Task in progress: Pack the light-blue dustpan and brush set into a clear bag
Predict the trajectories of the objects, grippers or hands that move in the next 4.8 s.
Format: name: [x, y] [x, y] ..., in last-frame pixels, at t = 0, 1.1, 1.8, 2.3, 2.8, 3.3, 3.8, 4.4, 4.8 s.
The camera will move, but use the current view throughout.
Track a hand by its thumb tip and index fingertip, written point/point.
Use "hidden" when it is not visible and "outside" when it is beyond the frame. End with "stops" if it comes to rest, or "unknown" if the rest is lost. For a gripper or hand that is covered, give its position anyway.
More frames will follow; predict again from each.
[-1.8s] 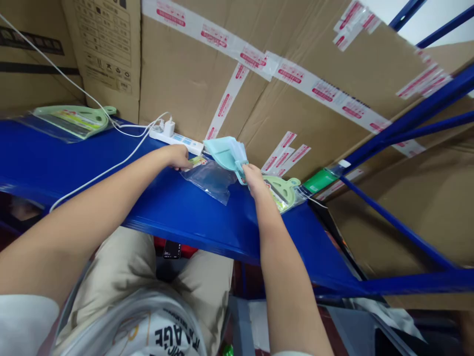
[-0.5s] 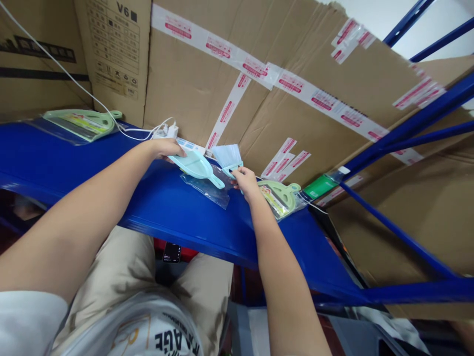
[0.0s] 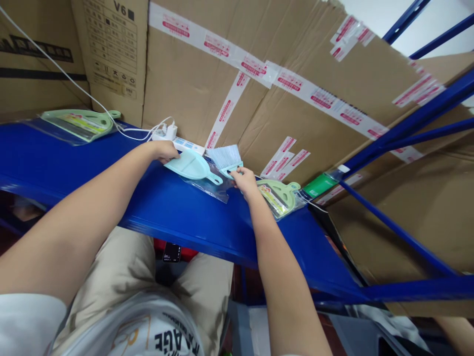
light-blue dustpan: [192, 166] [194, 169] [194, 169] [194, 170] [193, 170] [192, 160] [190, 164] [192, 174] [194, 176]
light-blue hand brush: [228, 161] [239, 164] [237, 164] [219, 175] [218, 174] [222, 177] [221, 175] [214, 173] [214, 173]
left hand: [180, 159]/[178, 164] [188, 166]/[187, 164] [188, 166]/[187, 164] [188, 167]/[188, 164] [187, 160]/[189, 158] [212, 181]/[213, 185] [207, 193]/[209, 197] [206, 163]/[206, 165] [207, 165]/[211, 163]
right hand: [227, 174]/[233, 176] [240, 174]/[237, 180] [234, 173]/[242, 169] [231, 173]/[232, 172] [227, 180]/[225, 181] [217, 190]/[222, 179] [217, 186]/[222, 176] [220, 184]/[221, 179] [220, 177]/[219, 173]

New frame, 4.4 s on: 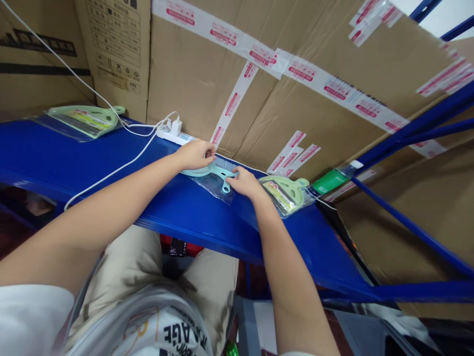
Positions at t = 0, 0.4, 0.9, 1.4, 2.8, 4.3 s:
light-blue hand brush: [220, 169] [220, 169] [220, 168] [220, 169] [220, 169] [235, 150]
left hand: [212, 159]/[211, 161] [213, 161]/[217, 159] [209, 160]/[212, 160] [209, 162]/[212, 162] [208, 163]/[211, 162] [199, 133]/[199, 141]
right hand: [226, 180]/[227, 175] [226, 173]/[225, 169] [223, 179]/[225, 174] [224, 179]/[226, 174] [226, 187]/[229, 175] [239, 164]/[234, 156]

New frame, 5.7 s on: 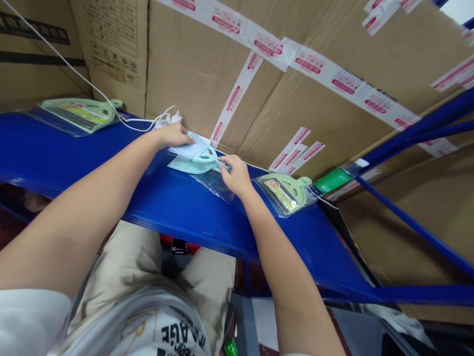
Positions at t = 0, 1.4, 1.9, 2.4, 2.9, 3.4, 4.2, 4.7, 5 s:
light-blue dustpan: [191, 163] [194, 163] [195, 163] [200, 158] [209, 144] [210, 143] [189, 143] [204, 158] [203, 154]
light-blue hand brush: [199, 152] [201, 159] [202, 160] [205, 156] [211, 144] [211, 143] [192, 144] [207, 159] [206, 156]
left hand: [195, 143]/[190, 147] [192, 156]/[188, 154] [192, 156]/[188, 153] [194, 138]/[188, 144] [209, 137]/[209, 135] [203, 132]/[204, 135] [189, 134]/[187, 135] [205, 146]/[209, 148] [204, 142]/[204, 143]
right hand: [219, 166]/[211, 162] [222, 168]/[220, 167] [219, 168]/[221, 167] [221, 163]/[226, 160] [224, 155]/[232, 156] [232, 156]/[235, 157] [237, 175]/[239, 172] [238, 176]/[237, 171] [242, 178]/[240, 174]

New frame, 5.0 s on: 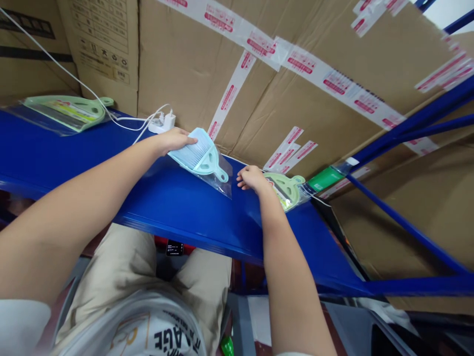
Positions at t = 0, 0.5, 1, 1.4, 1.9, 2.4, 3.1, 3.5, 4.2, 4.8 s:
clear plastic bag: [218, 179] [220, 171] [219, 170] [218, 168] [218, 167] [220, 170] [220, 166] [220, 163] stops
left hand: [198, 142]/[198, 143] [195, 139]/[196, 139] [194, 138]/[190, 139] [194, 140]/[192, 140] [193, 141]/[193, 141] [196, 140]/[201, 140] [196, 139]/[200, 131] [194, 135]/[199, 130] [190, 130]/[189, 128] [190, 132]/[188, 131]
right hand: [237, 178]/[235, 174] [226, 172]/[228, 170] [223, 170]/[226, 169] [224, 170]/[227, 170] [224, 166]/[229, 166] [227, 165]/[229, 163] [227, 155]/[229, 161] [227, 155]/[228, 158] [233, 156]/[233, 154] [226, 156]/[229, 158]

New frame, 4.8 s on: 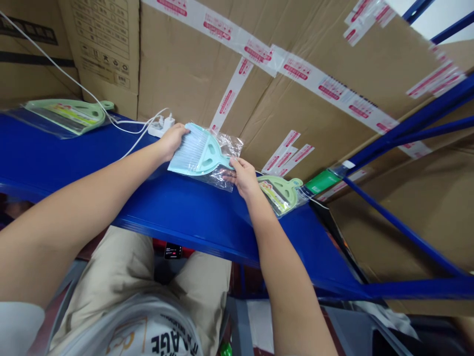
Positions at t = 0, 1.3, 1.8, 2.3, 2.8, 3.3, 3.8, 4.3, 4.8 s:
light-blue dustpan: [199, 153] [212, 151] [228, 158] [234, 175] [233, 177] [231, 178] stops
light-blue hand brush: [202, 154] [214, 152] [230, 158] [237, 175] [235, 177] [233, 179] [233, 179] stops
clear plastic bag: [219, 162] [211, 155] [223, 160] [228, 175] [228, 177] [227, 178] [227, 178] [223, 179] [223, 179]
yellow label card: [185, 166] [185, 166] [185, 166] [198, 159] [198, 164] [194, 165] [196, 165] stops
left hand: [189, 135]/[187, 134] [191, 141]/[191, 137] [194, 155]/[193, 148] [195, 168]/[196, 157] [191, 172]/[196, 163] [179, 173]/[180, 165] [196, 171]/[184, 167] [195, 173]/[188, 172] [193, 172]/[197, 158]
right hand: [224, 159]/[227, 160] [238, 161]/[241, 161] [254, 163]/[256, 163] [261, 174]/[262, 171] [261, 184]/[260, 181] [260, 192]/[257, 191] [253, 174]/[249, 175] [247, 174]/[243, 175] [229, 168]/[230, 164]

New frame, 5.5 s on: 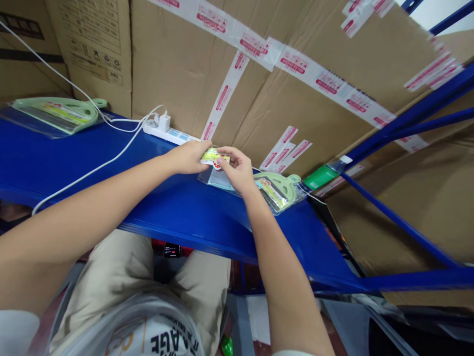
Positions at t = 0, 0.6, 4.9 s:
left hand: [205, 167]/[210, 156] [199, 160]/[200, 157] [210, 167]/[211, 164]

